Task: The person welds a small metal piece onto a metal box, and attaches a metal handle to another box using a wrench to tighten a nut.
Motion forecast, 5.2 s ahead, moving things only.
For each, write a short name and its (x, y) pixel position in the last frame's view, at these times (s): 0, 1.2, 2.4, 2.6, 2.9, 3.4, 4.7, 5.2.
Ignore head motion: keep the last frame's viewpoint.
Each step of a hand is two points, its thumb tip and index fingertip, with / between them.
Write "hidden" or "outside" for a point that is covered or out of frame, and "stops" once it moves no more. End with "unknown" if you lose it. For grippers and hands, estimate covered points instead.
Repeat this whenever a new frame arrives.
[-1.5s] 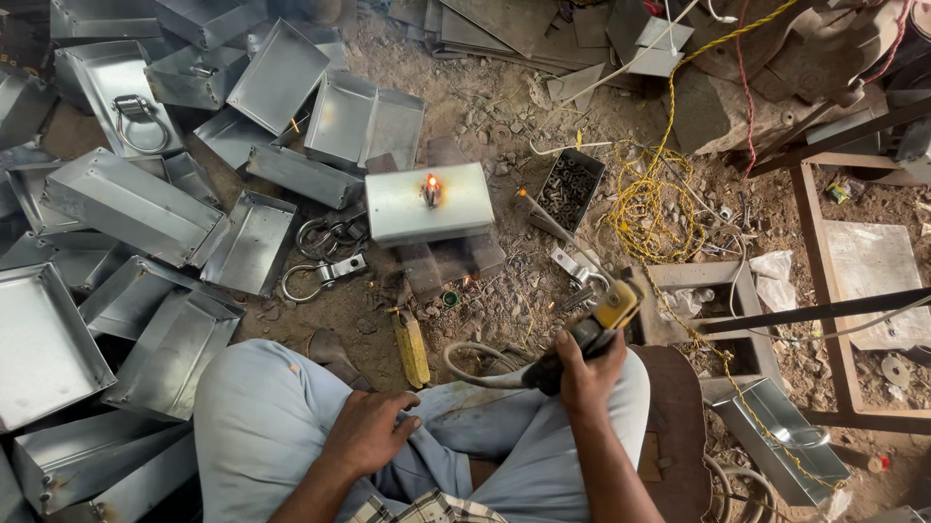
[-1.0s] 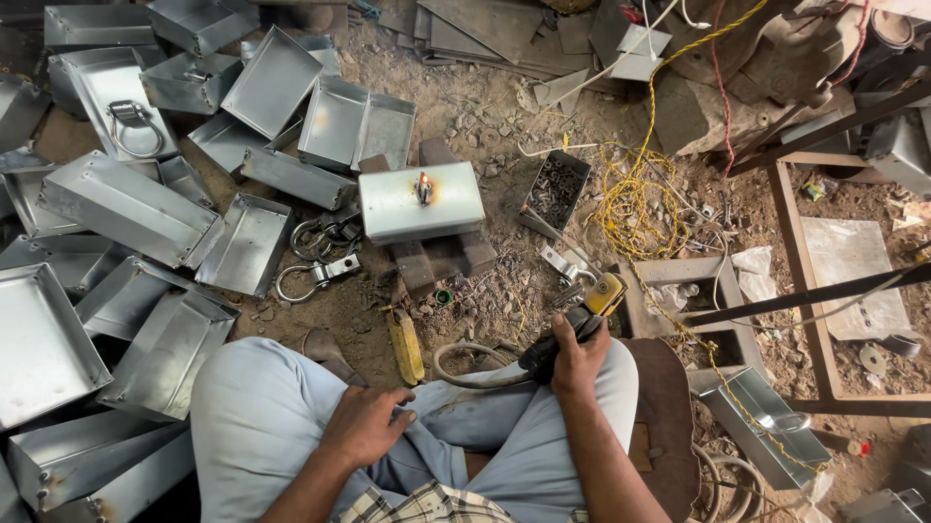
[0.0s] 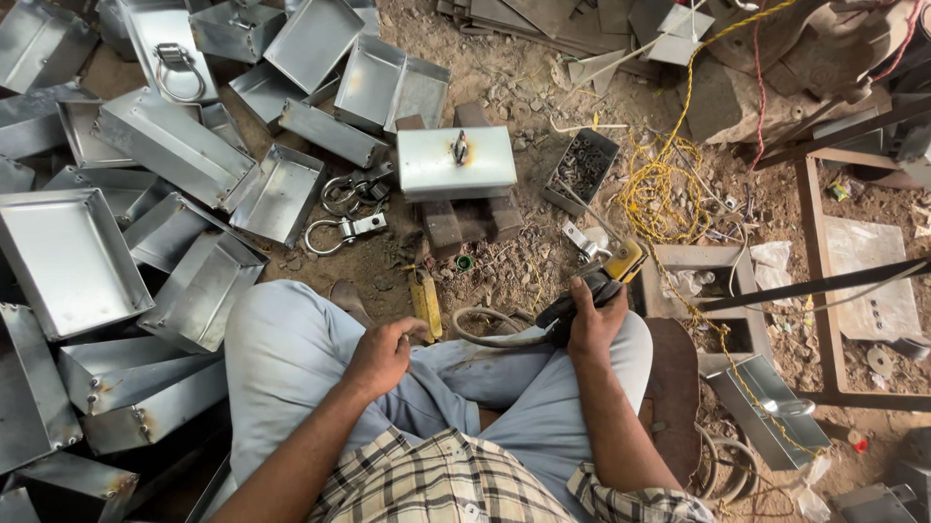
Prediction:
yellow and black welding electrode holder: (599, 286) (597, 259) (603, 285) stops
small metal tab with hole: hidden hidden hidden hidden hidden (412, 302) (416, 356) (440, 358)
left hand: (408, 336)/(426, 323) outside unknown
right hand: (576, 281)/(596, 274) (581, 248)/(596, 241) (579, 278)/(596, 274) stops

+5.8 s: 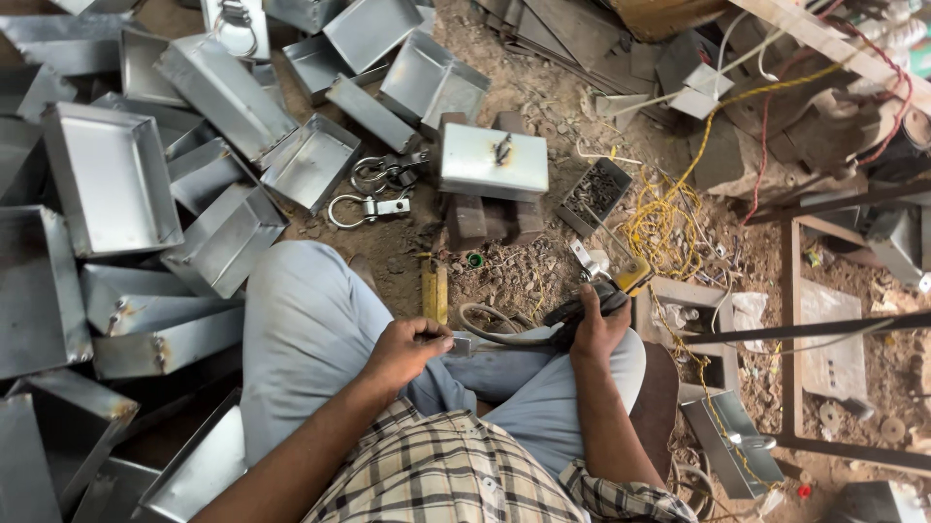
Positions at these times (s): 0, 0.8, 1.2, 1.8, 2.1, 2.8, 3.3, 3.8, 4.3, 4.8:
yellow and black welding electrode holder: (608, 296) (606, 291) (603, 295) (592, 285) (543, 257) (522, 237) (528, 243) (532, 245) (525, 240) (522, 239)
small metal tab with hole: (460, 344) (454, 310) (460, 222) (456, 196) stops
left hand: (449, 344)/(449, 339) (448, 322)/(446, 320) (455, 235)/(442, 231) (452, 204)/(436, 204) stops
right hand: (586, 286)/(601, 284) (586, 285)/(602, 285) (579, 293)/(595, 291) (553, 297)/(582, 273) (506, 274)/(537, 264) (490, 255)/(523, 242) stops

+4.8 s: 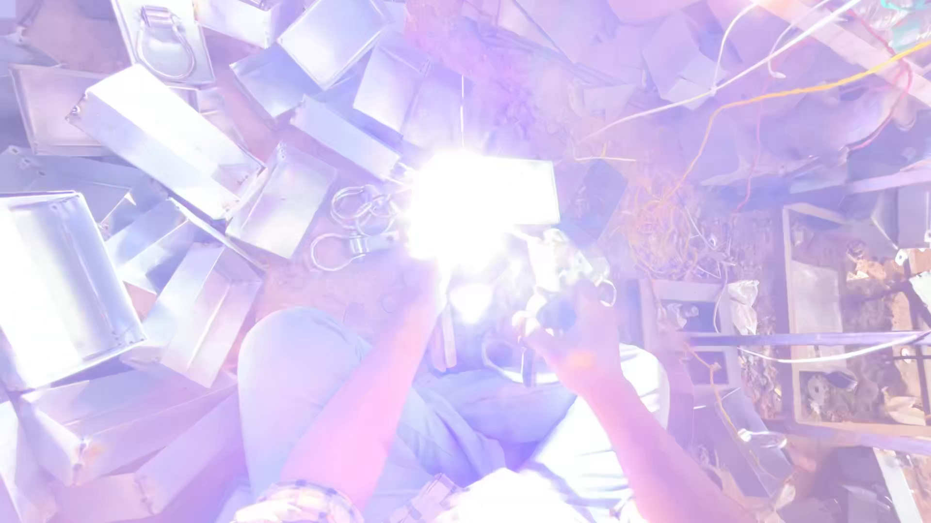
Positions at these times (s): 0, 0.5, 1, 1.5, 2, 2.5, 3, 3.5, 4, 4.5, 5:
yellow and black welding electrode holder: (550, 295) (556, 300) (555, 301) (554, 303) (562, 306) (549, 304) (552, 303) (574, 320) (580, 325) (572, 329) (559, 322)
left hand: (460, 236)/(437, 242) (460, 235)/(431, 244) (456, 237)/(434, 243) (455, 239)/(435, 242) (458, 236)/(428, 247) (457, 239)/(433, 251) (458, 250)/(433, 261) (470, 291)/(454, 288) (472, 244)/(468, 248) (473, 246)/(471, 248) (508, 364)/(516, 364)
right hand: (520, 321)/(552, 297) (520, 320)/(552, 301) (519, 325)/(548, 302) (517, 331)/(548, 303) (520, 324)/(553, 306) (516, 324)/(543, 286) (518, 326)/(546, 306) (530, 334)/(565, 322) (539, 342)/(569, 325) (534, 344)/(561, 330) (521, 338)/(550, 325)

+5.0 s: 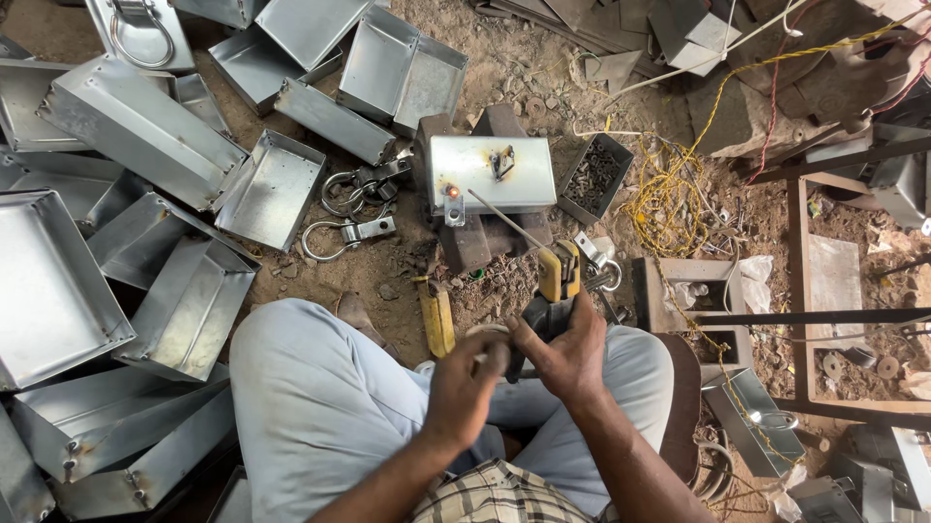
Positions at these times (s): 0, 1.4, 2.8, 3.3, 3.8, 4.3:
left hand: (501, 348)/(512, 347) (523, 373)/(512, 370) (521, 372)/(517, 363) (524, 372)/(518, 362) (524, 372)/(518, 362) (523, 371)/(517, 355)

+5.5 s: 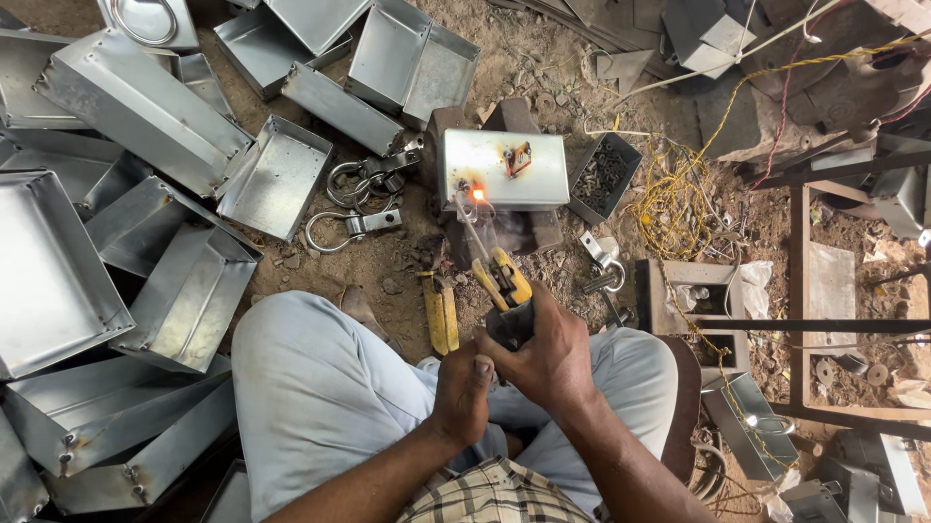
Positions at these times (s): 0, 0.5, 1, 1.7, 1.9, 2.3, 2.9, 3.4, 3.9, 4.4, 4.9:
yellow and black welding electrode holder: (509, 305) (513, 302) (518, 304) (535, 313) (573, 327) (650, 340) (625, 347) stops
small metal tab with hole: hidden hidden hidden hidden hidden hidden (481, 349) (549, 345) (563, 364) (557, 371) (564, 330)
left hand: (481, 360)/(501, 352) (486, 354)/(501, 345) (486, 352)/(497, 354) (504, 362)/(511, 365) (476, 336)/(506, 349) (459, 342)/(464, 319) (477, 345)/(479, 338) (537, 346)/(534, 324) (549, 367)/(549, 353) (549, 383)/(551, 365) (547, 328)/(552, 314)
right hand: (478, 335)/(516, 299) (481, 334)/(516, 305) (483, 327)/(521, 310) (496, 334)/(534, 303) (522, 340)/(562, 307) (634, 341)/(640, 323) (609, 342)/(616, 336) (606, 345)/(613, 338) stops

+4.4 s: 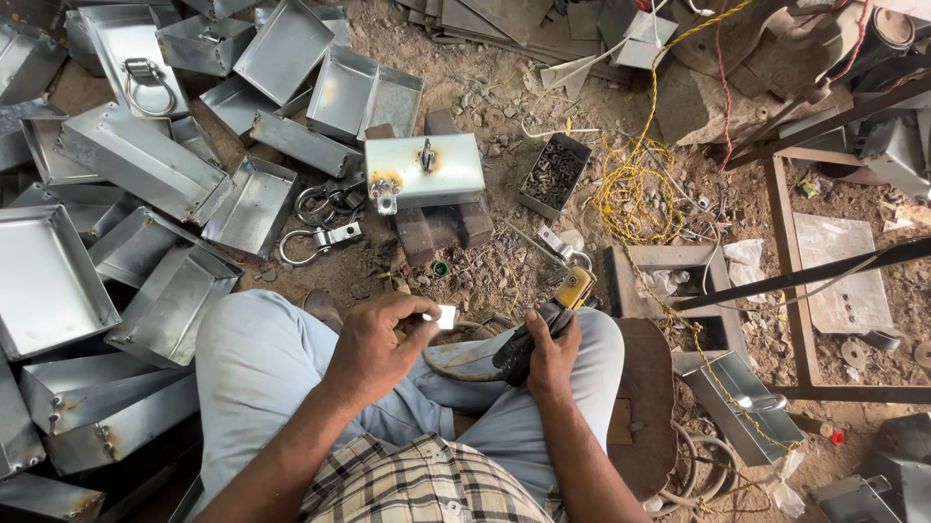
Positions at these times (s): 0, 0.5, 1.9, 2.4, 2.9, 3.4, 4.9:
yellow and black welding electrode holder: (553, 317) (554, 316) (518, 206) (500, 205) stops
small metal tab with hole: (441, 317) (441, 279) (455, 142) (456, 144) (458, 146) hidden hidden
left hand: (434, 328)/(435, 312) (423, 278)/(426, 266) (449, 135)/(448, 116) (448, 136)/(442, 107) (450, 137)/(443, 108) (445, 125)/(445, 110) (444, 133)/(444, 115)
right hand: (533, 315)/(545, 313) (532, 315)/(543, 313) (484, 221)/(514, 213) (467, 219)/(497, 213) (469, 216)/(500, 213) (468, 216)/(500, 210) (467, 211)/(495, 207)

